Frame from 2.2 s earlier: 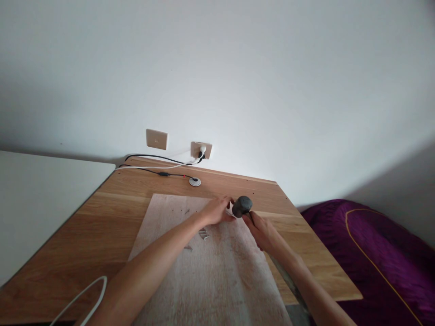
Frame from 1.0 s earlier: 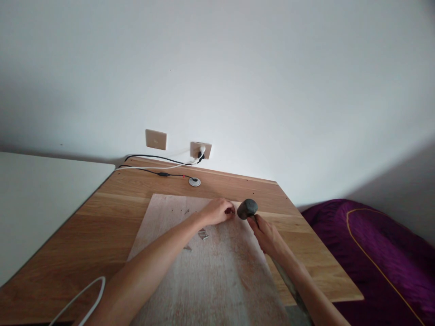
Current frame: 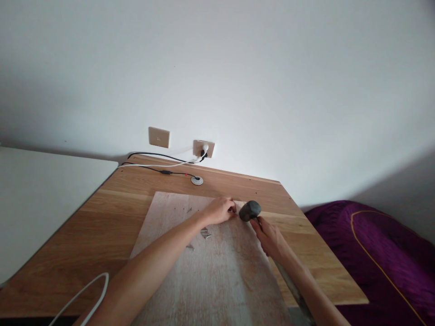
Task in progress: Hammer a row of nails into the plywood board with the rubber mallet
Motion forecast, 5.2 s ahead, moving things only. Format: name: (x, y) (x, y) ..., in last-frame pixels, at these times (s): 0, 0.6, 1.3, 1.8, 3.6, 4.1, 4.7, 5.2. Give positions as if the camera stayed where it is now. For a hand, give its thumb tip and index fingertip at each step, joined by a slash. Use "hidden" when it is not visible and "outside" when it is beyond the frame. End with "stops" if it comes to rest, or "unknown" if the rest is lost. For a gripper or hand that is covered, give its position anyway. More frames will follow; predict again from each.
small metal nail: hidden hidden hidden (191, 207) (227, 211) (226, 211) (226, 211) (227, 207)
left hand: (232, 213)/(234, 214) (237, 221)/(236, 204) (243, 212)/(238, 203) (190, 206)/(194, 205) (223, 214)/(229, 210) (227, 214)/(225, 213) (227, 213)/(224, 213) (228, 222)/(229, 204)
right hand: (253, 220)/(254, 230) (247, 215)/(247, 223) unknown

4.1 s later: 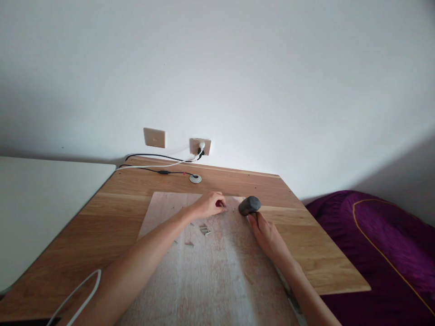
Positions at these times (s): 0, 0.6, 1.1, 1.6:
rubber mallet: (249, 206) (250, 207) (248, 200) (233, 201)
left hand: (226, 210)/(224, 209) (226, 210)/(224, 210) (227, 219)/(228, 201) (226, 215)/(224, 203)
right hand: (251, 216)/(249, 221) (251, 217)/(248, 221) (248, 209)/(246, 217) (236, 210)/(233, 213)

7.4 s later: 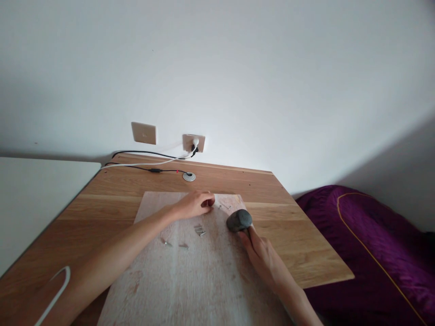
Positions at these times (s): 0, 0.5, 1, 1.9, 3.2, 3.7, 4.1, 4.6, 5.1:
rubber mallet: hidden hidden (237, 220) (223, 199) (230, 217) (220, 198) (219, 201) (231, 217) (231, 216)
left hand: (208, 208)/(210, 208) (208, 208)/(213, 206) (210, 209)/(209, 209) (212, 213)/(211, 204) (208, 207)/(211, 209) (213, 219)/(216, 198) (214, 219)/(216, 199) (212, 207)/(209, 207) (211, 206)/(208, 208)

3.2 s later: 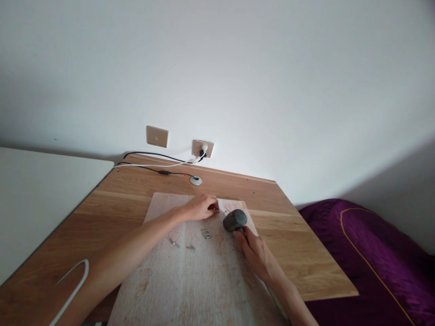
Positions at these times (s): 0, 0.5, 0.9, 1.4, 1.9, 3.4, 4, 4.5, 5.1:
rubber mallet: (235, 222) (227, 203) (226, 206) (236, 222) (236, 222) (231, 208) (232, 220) (230, 204) (234, 222)
left hand: (214, 211)/(216, 213) (218, 223)/(222, 202) (220, 224)/(221, 204) (218, 211)/(214, 211) (217, 210)/(214, 212) (217, 217)/(216, 211) (213, 211)/(214, 213) (218, 221)/(221, 205) (218, 221)/(221, 206)
right hand: (238, 231)/(235, 238) (230, 213)/(230, 222) (229, 214)/(229, 223) (239, 231)/(236, 239) (239, 232)/(236, 239) (232, 217)/(231, 226) (234, 229)/(233, 238) (231, 214)/(230, 224) (236, 231)/(233, 239)

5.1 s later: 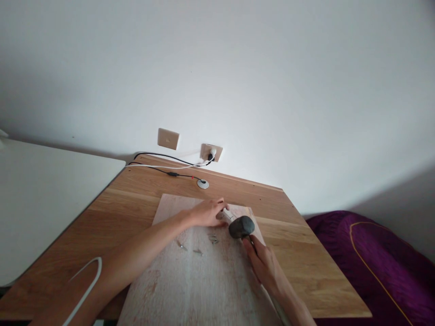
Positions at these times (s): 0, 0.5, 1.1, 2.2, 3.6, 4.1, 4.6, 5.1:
rubber mallet: (242, 228) (242, 228) (242, 228) (242, 228) (242, 228) (242, 228) (243, 224) (228, 207)
left hand: (225, 225)/(229, 211) (211, 235)/(216, 232) (209, 219)/(216, 223) (211, 212)/(215, 216) (213, 213)/(212, 214) (213, 213)/(214, 216) (212, 218)/(213, 214) (214, 217)/(213, 215)

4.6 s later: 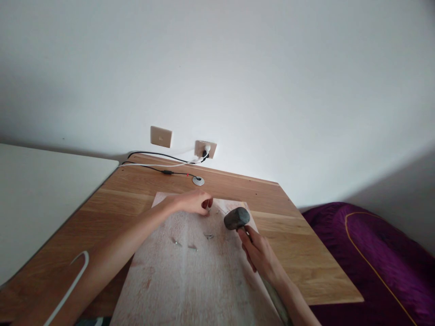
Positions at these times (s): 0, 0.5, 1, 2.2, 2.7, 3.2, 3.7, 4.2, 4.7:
rubber mallet: (237, 219) (222, 203) (220, 204) (220, 205) (219, 203) (220, 204) (219, 203) (218, 205) (216, 206)
right hand: (239, 228)/(237, 239) (225, 212)/(222, 218) (222, 213)/(221, 219) (222, 213)/(222, 223) (221, 214)/(221, 223) (222, 216)/(222, 220) (220, 215)/(220, 220) stops

